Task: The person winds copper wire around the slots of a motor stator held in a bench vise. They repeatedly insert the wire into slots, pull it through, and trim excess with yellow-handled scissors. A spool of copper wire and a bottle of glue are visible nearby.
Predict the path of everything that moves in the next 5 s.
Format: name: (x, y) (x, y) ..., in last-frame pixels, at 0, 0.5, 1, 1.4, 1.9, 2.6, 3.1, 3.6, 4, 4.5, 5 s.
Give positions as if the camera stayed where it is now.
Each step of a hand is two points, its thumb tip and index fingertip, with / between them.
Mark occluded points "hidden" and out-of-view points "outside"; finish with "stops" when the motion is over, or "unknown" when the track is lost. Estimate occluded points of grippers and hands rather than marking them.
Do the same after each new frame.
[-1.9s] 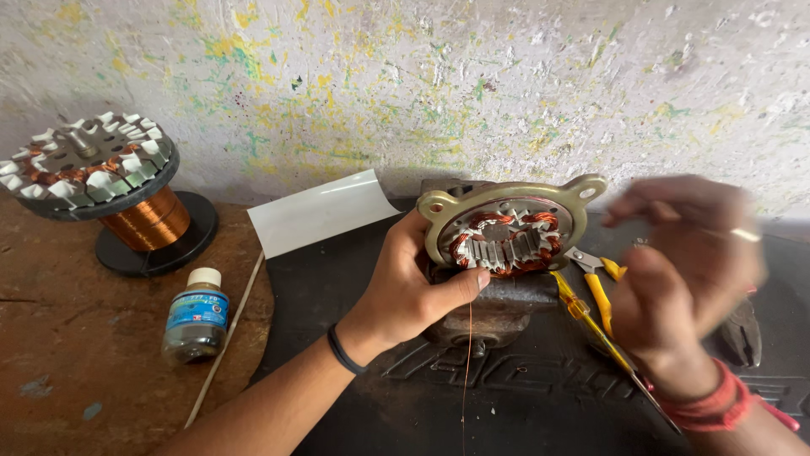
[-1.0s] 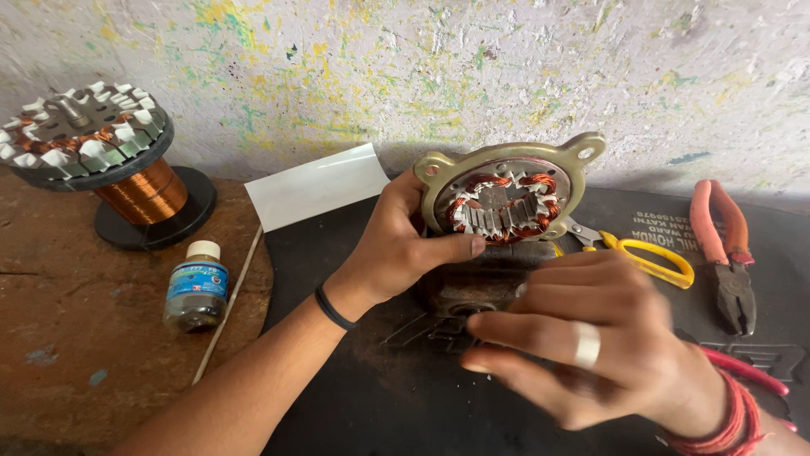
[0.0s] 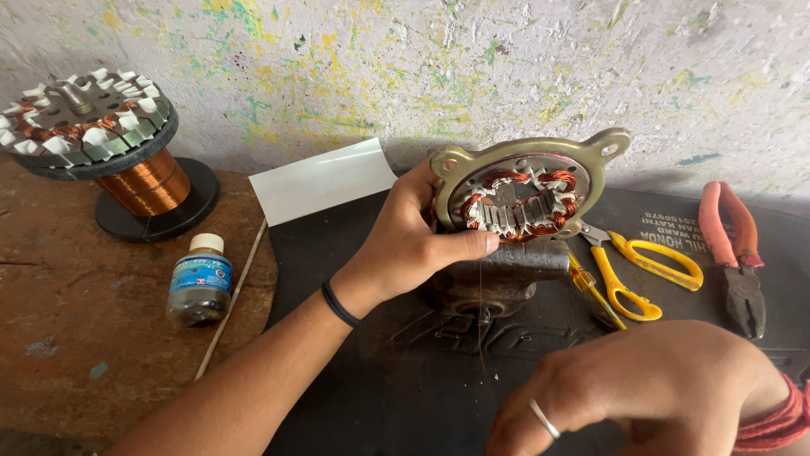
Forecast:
thin copper wire strand: (481, 342) (485, 326) (484, 307) (477, 296) (515, 338) (547, 242) (494, 266) (547, 248) (549, 249) (520, 216) (505, 217)
right hand: outside outside (511, 424)/(461, 402) (505, 387)/(454, 382) outside/(537, 441) (604, 274)/(592, 258) (516, 294)/(505, 274) (570, 274)/(574, 260) (572, 256)/(574, 244) (538, 225)/(534, 200) (518, 220)/(521, 198)

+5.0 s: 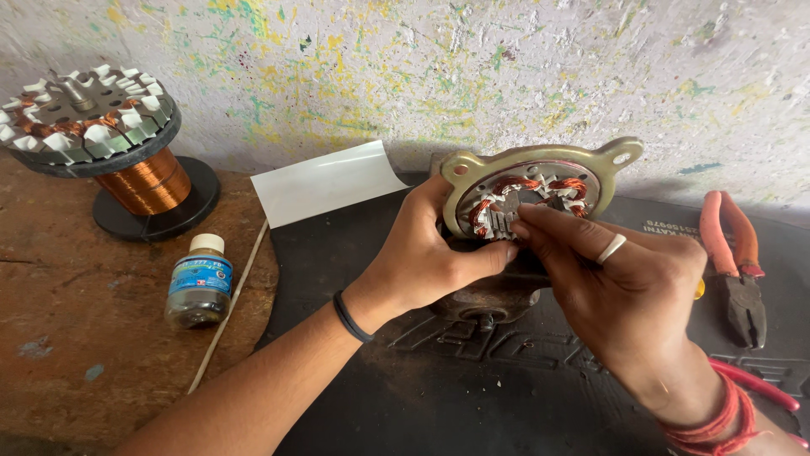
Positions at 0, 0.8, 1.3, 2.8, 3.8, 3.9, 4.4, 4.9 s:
thin copper wire strand: (519, 224) (524, 240) (526, 249) (497, 239) (493, 273) (493, 274) (486, 295) (544, 348)
left hand: (510, 253)/(507, 197) (517, 252)/(521, 207) (512, 252)/(509, 194) (422, 212)/(475, 186) (487, 255)/(500, 203) (501, 257)/(507, 198) (496, 244)/(507, 190) (505, 246)/(508, 189)
right hand: (532, 228)/(536, 206) (595, 265)/(605, 229) (527, 271)/(532, 280) (498, 247)/(514, 257) (489, 291)/(489, 290) (490, 292)/(489, 289) (493, 311)/(499, 297) (580, 235)/(600, 139)

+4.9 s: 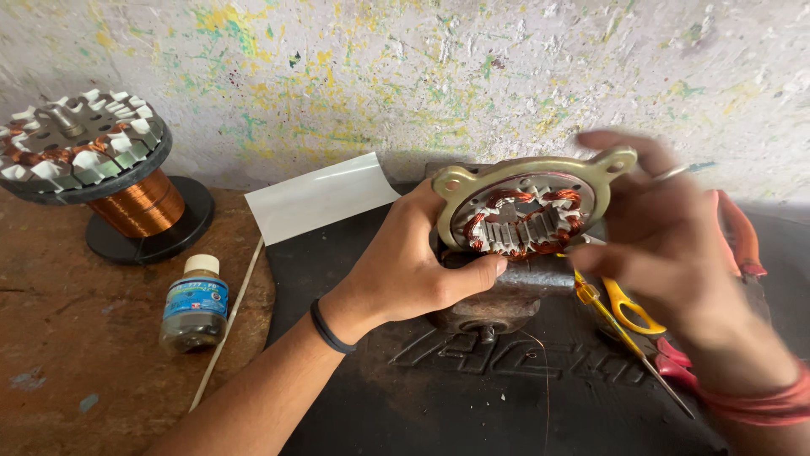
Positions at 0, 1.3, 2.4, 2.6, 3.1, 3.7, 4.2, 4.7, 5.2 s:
thin copper wire strand: (545, 361) (545, 361) (474, 313) (469, 323) (470, 341) (484, 328) (492, 370) stops
left hand: (500, 263)/(501, 204) (493, 266)/(467, 220) (488, 335)/(451, 392) (477, 348)/(433, 401) (471, 377)/(425, 418) (493, 321)/(464, 380) (477, 295)/(418, 331) (513, 273)/(504, 215) (513, 265)/(510, 215)
right hand: (577, 250)/(593, 150) (534, 278)/(521, 220) (519, 270)/(514, 220) (519, 270)/(512, 219) (517, 271)/(514, 220) (518, 273)/(514, 215) (520, 270)/(512, 217) (528, 271)/(517, 218) (528, 266)/(520, 220)

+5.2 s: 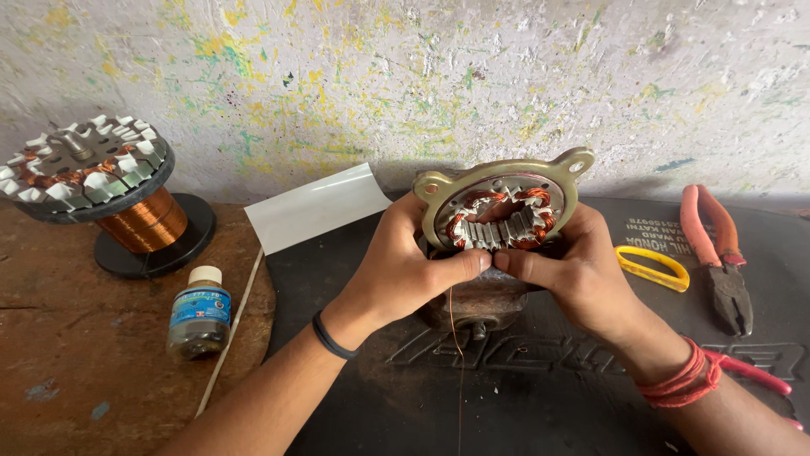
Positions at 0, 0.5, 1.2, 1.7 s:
right hand: (502, 259)/(493, 217) (504, 261)/(501, 203) (500, 261)/(493, 208) (508, 257)/(518, 185)

